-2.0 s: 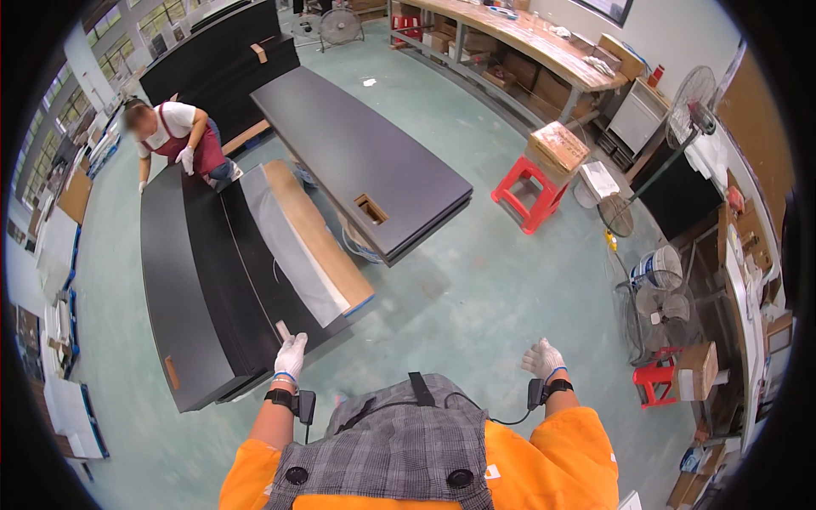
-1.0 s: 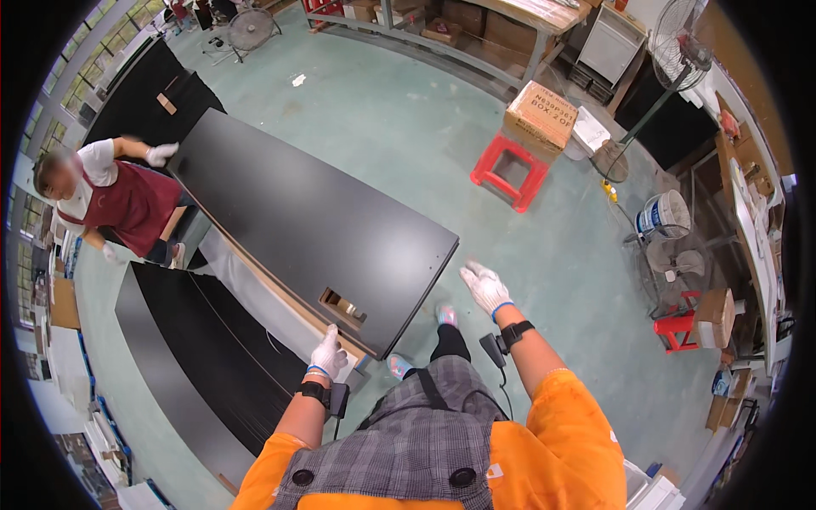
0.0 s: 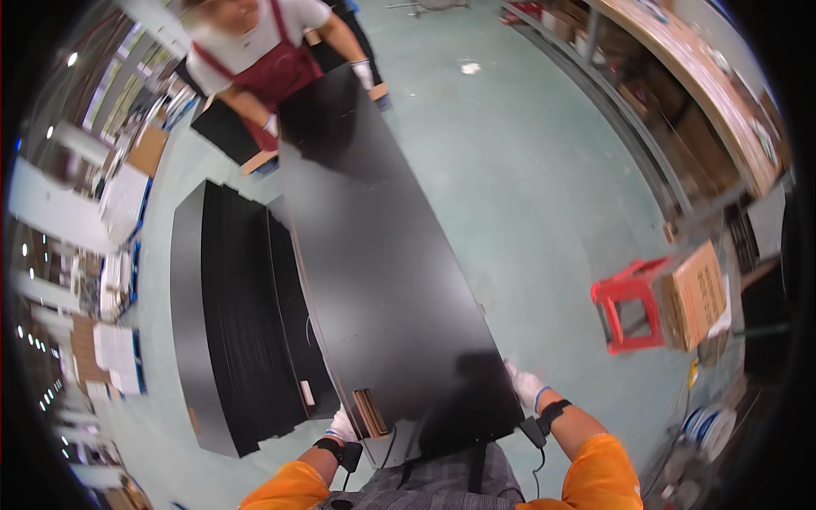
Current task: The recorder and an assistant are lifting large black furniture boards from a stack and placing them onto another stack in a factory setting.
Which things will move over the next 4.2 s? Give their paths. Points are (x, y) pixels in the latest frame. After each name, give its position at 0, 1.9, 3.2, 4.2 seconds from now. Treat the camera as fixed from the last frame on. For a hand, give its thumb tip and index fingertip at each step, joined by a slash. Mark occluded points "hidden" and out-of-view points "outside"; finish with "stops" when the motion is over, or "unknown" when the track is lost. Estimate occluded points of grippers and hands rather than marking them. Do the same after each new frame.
bunch of long black boards with a rectangular cutout: (376, 261) (190, 358) (202, 348) (181, 364)
left hand: (351, 397)/(370, 398) (203, 427)/(218, 425) (175, 418)/(186, 419) (193, 423)/(205, 419)
right hand: (507, 376)/(505, 365) (294, 438)/(294, 429) (260, 437)/(265, 432) (259, 439)/(262, 429)

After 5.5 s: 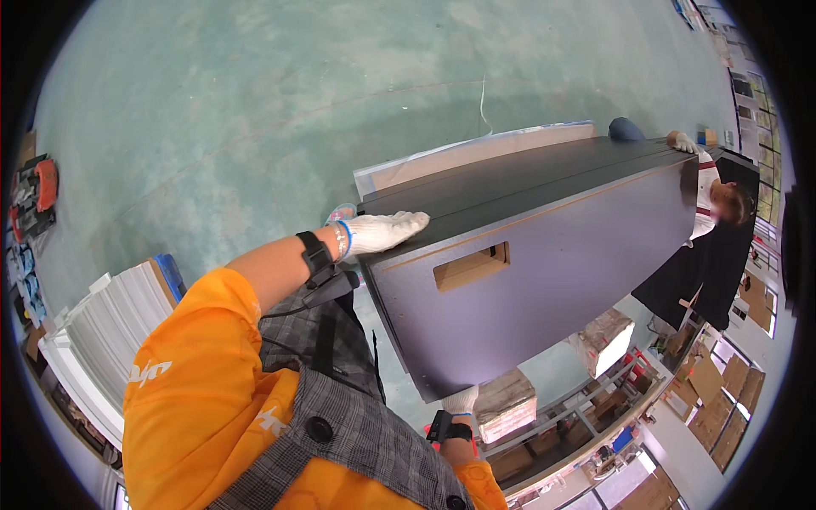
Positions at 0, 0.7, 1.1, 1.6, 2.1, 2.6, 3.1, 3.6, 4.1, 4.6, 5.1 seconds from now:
bunch of long black boards with a rectangular cutout: (561, 265) (557, 269) (559, 264) (553, 270) (544, 284) (532, 267) (531, 264) (533, 260) (563, 278) (597, 279) (607, 282)
left hand: (391, 223)/(418, 208) (404, 278)/(373, 264) (422, 287)/(370, 273) (424, 283)/(384, 271) (425, 283)/(389, 273) (423, 300)/(390, 282) (423, 304)/(389, 282) (419, 305)/(392, 285) (410, 298)/(417, 282) (402, 284)/(410, 282) (405, 249)/(385, 199)
right hand: (452, 368)/(450, 355) (525, 360)/(507, 351) (523, 357)/(508, 349) (529, 355)/(508, 340) (494, 340)/(519, 329) (435, 270)/(449, 272) (434, 269)/(448, 273) (431, 265)/(447, 280) (420, 269)/(421, 258) (410, 255)/(419, 253) (477, 359)/(488, 364)

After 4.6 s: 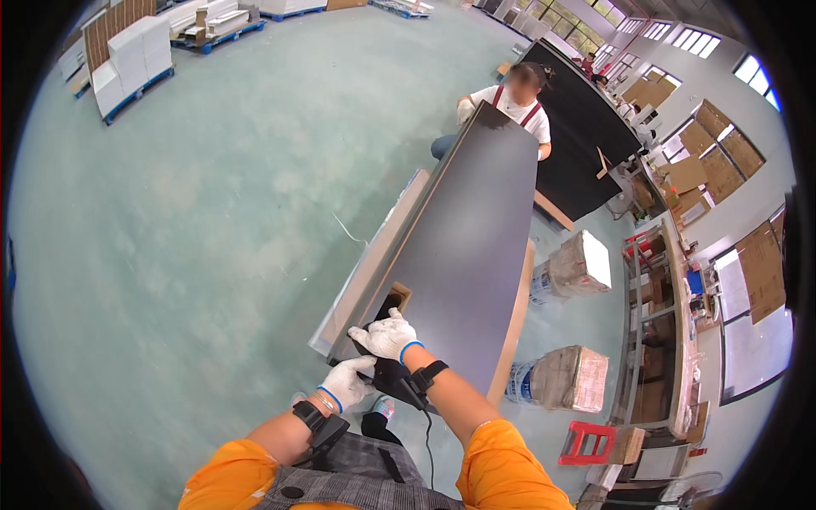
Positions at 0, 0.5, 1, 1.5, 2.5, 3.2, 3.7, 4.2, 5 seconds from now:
bunch of long black boards with a rectangular cutout: (469, 236) (475, 229) (479, 230) (474, 242) (468, 268) (466, 270) (457, 270) (455, 253) (455, 301)
left hand: (371, 359)/(377, 355) (349, 334)/(319, 323) (357, 328)/(337, 340) (354, 327)/(330, 332) (352, 325)/(345, 332) (346, 320)/(337, 318) (319, 357)/(314, 342) (319, 351)/(313, 345) (316, 341)/(300, 333)
right hand: (356, 337)/(367, 336) (469, 358)/(484, 355) (466, 386)/(459, 395) (463, 398)/(461, 394) (474, 393)/(463, 399) (450, 417)/(463, 402) (437, 415)/(437, 410) (433, 409)/(437, 408) (441, 406)/(450, 398)

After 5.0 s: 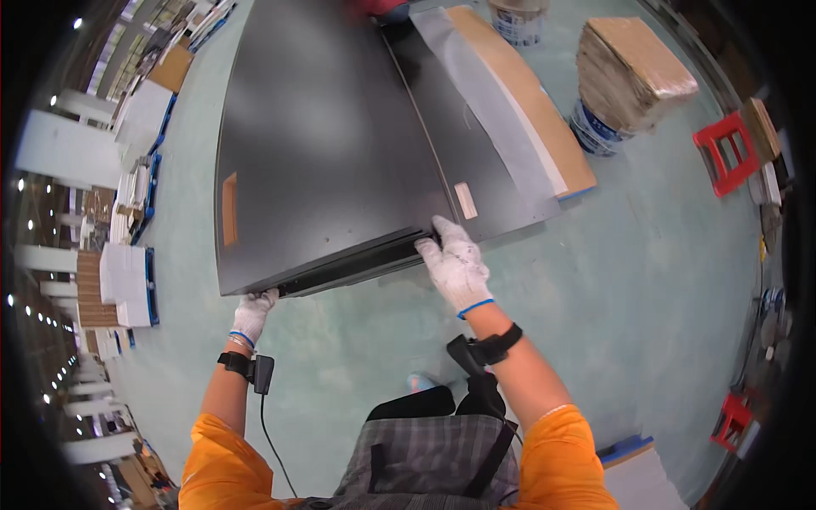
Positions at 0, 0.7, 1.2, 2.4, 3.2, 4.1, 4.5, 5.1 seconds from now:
bunch of long black boards with a rectangular cutout: (319, 121) (264, 182) (264, 171) (257, 165) (258, 154) (268, 155) (266, 168) (287, 153)
left hand: (276, 288)/(269, 293) (266, 288)/(264, 292) (262, 289)/(266, 290) (271, 272)/(264, 260) (266, 271)/(252, 255) (208, 282)/(223, 244) (215, 275)/(244, 276) (243, 267)/(235, 263)
right hand: (421, 240)/(437, 217) (434, 228)/(452, 232) (440, 228)/(457, 234) (435, 208)/(453, 202) (423, 219)/(432, 184) (398, 213)/(431, 164) (395, 218)/(428, 170) (420, 242)/(443, 197)

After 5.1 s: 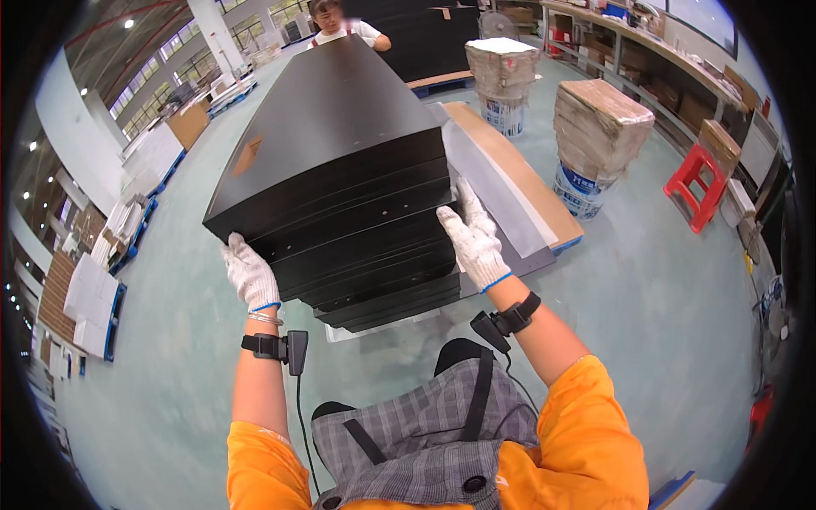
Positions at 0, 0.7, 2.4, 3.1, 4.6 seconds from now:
bunch of long black boards with a rectangular cutout: (331, 108) (333, 100) (299, 103) (290, 120) (303, 113)
left hand: (234, 235)/(223, 244) (235, 241)/(222, 243) (231, 232)/(215, 232) (216, 213)/(223, 213) (216, 225)/(235, 228)
right hand: (439, 212)/(458, 180) (432, 202)/(450, 167) (436, 156)/(453, 125) (438, 138)/(454, 115) (455, 124)/(462, 136)

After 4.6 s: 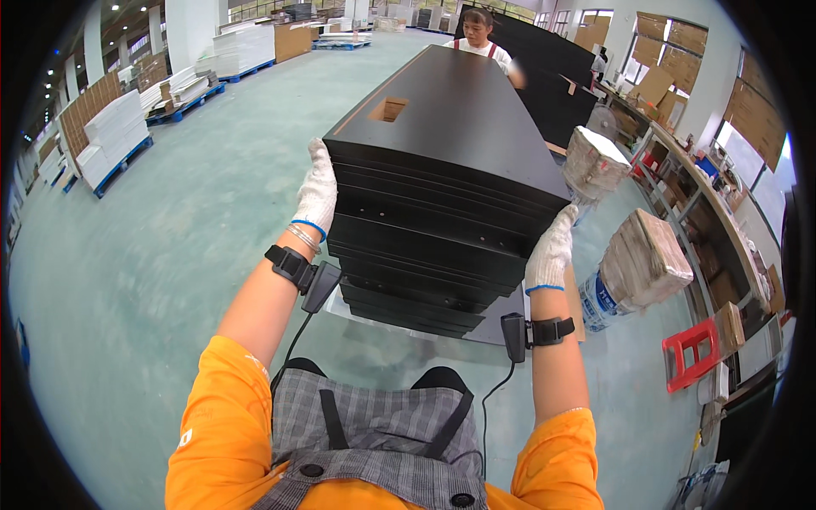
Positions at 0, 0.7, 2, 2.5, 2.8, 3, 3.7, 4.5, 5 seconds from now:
left hand: (311, 146)/(317, 159) (316, 138)/(319, 176) (323, 143)/(312, 145) unknown
right hand: (569, 201)/(558, 210) (561, 210)/(556, 208) (522, 300)/(498, 299) (541, 289)/(514, 286) (548, 270)/(530, 266) (556, 234)/(557, 219) (534, 241)/(573, 224) (538, 246)/(570, 226) (524, 266)/(564, 246)

